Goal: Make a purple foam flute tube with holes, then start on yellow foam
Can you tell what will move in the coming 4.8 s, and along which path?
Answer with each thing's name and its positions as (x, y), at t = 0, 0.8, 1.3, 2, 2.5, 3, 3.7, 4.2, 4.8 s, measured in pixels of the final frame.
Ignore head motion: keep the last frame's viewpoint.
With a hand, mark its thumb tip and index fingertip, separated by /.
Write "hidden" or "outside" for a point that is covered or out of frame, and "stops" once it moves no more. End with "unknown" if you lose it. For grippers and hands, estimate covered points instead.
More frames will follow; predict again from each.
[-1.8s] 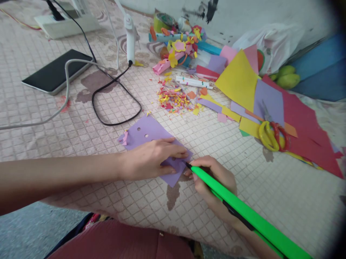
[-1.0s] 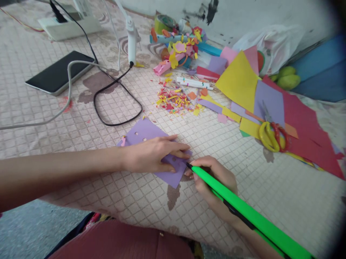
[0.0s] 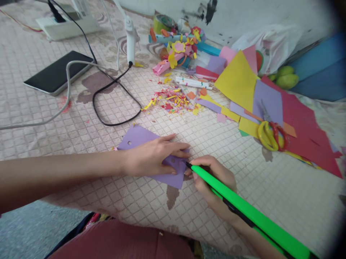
purple foam sheet with holes: (152, 153) (151, 160) (154, 159) (154, 158) (155, 164) (155, 165) (156, 176) stops
green and black utility knife: (249, 213) (253, 211) (255, 205) (254, 206) (256, 206) (256, 207) (258, 208) (257, 208) (257, 203)
left hand: (175, 171)/(197, 151) (178, 172)/(200, 150) (178, 173)/(205, 149) (176, 172)/(196, 153) (179, 170)/(199, 145) (181, 169)/(196, 146) (185, 169)/(201, 146) (185, 169)/(197, 149) (178, 168)/(191, 166)
right hand: (195, 174)/(192, 166) (198, 174)/(193, 167) (199, 169)/(196, 161) (199, 172)/(196, 162) (200, 170)/(196, 162) (199, 171)/(197, 163) (200, 170)/(197, 162) stops

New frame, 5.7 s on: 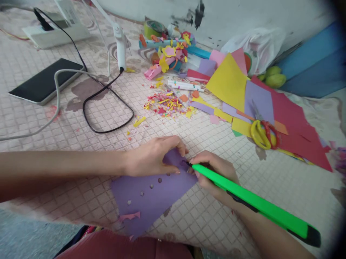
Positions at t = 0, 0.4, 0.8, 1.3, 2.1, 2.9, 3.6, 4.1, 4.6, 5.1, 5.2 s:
purple foam sheet with holes: (152, 191) (153, 190) (153, 190) (156, 193) (159, 198) (160, 199) (162, 201) (163, 203) (164, 203) (164, 204) (167, 205)
green and black utility knife: (251, 201) (253, 203) (254, 202) (252, 202) (254, 204) (253, 205) (253, 206) stops
left hand: (179, 172)/(183, 157) (176, 176)/(186, 157) (177, 176)/(186, 157) (172, 209)/(190, 209) (182, 208)/(196, 199) (179, 213)/(196, 207) (176, 218)/(194, 212) (182, 213)/(195, 208) (175, 178)/(184, 159) (175, 178)/(181, 160) (176, 179)/(181, 161)

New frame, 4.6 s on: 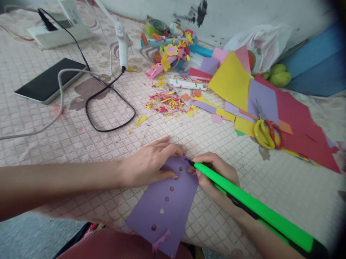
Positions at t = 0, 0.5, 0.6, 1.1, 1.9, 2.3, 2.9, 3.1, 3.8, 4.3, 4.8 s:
purple foam sheet with holes: (165, 202) (166, 202) (168, 204) (170, 206) (176, 208) (176, 208) (185, 209) (184, 208) (184, 208) (188, 206) (188, 204)
green and black utility knife: (255, 208) (255, 208) (255, 209) (255, 211) (254, 210) (253, 214) (254, 211) (254, 211) (253, 216) (253, 211) (252, 211)
left hand: (177, 177)/(185, 158) (176, 177)/(182, 159) (177, 178)/(182, 160) (177, 177)/(185, 161) (180, 171)/(188, 159) (178, 171)/(185, 160) (177, 170)/(185, 162) (178, 187)/(183, 191) (180, 204)/(189, 195) (176, 163)/(183, 159) (176, 181)/(179, 183)

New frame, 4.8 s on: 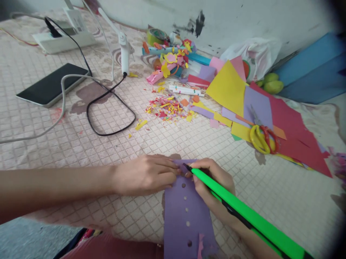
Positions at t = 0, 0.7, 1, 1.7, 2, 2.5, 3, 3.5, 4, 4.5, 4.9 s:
purple foam sheet with holes: (187, 209) (191, 210) (191, 210) (195, 210) (195, 210) (195, 210) (202, 206) stops
green and black utility knife: (249, 215) (251, 215) (251, 216) (252, 216) (252, 217) (254, 214) (252, 211) (253, 217) (257, 220) (257, 204) (255, 204)
left hand: (175, 185)/(178, 187) (177, 189)/(178, 187) (175, 188)/(177, 187) (177, 192)/(181, 189) (176, 191)/(179, 187) (176, 191)/(179, 187) (176, 174)/(185, 170) (180, 179)/(194, 161) (180, 179)/(193, 161) (182, 172)/(197, 159) (186, 168)/(196, 161)
right hand: (196, 176)/(193, 169) (197, 177)/(192, 169) (196, 176)/(193, 169) (196, 176)/(194, 169) (195, 176)/(194, 170) (196, 176)/(195, 170) (196, 178)/(193, 171) (196, 178)/(194, 170) (197, 179)/(196, 170) (200, 172)/(199, 167) (200, 171)/(200, 168)

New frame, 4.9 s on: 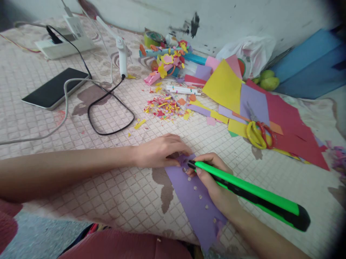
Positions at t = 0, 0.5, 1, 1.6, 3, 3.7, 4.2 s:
green and black utility knife: (248, 194) (257, 210) (244, 216) (243, 217) (251, 210) (250, 206) (248, 194)
left hand: (184, 164)/(193, 157) (179, 183)/(193, 156) (179, 175)/(193, 160) (178, 175)/(192, 159) (179, 165)/(192, 159) stops
right hand: (197, 166)/(196, 163) (198, 174)/(197, 169) (193, 178)/(190, 172) (193, 180)/(188, 172) (194, 176)/(192, 170) (194, 175)/(193, 171) (196, 169)/(194, 167)

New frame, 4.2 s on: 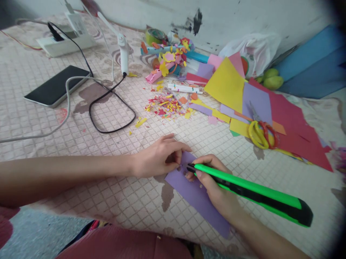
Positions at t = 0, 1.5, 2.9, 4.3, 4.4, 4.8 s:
purple foam sheet with holes: (201, 191) (202, 190) (201, 183) stops
green and black utility knife: (249, 194) (262, 215) (250, 216) (257, 221) (251, 220) (246, 217)
left hand: (178, 163)/(193, 155) (180, 184)/(200, 158) (180, 178)/(196, 154) (181, 180)/(197, 164) stops
right hand: (197, 169)/(195, 167) (204, 178)/(203, 171) (195, 178)/(193, 172) (197, 179)/(194, 175) (195, 179)/(192, 174) (196, 178)/(193, 172)

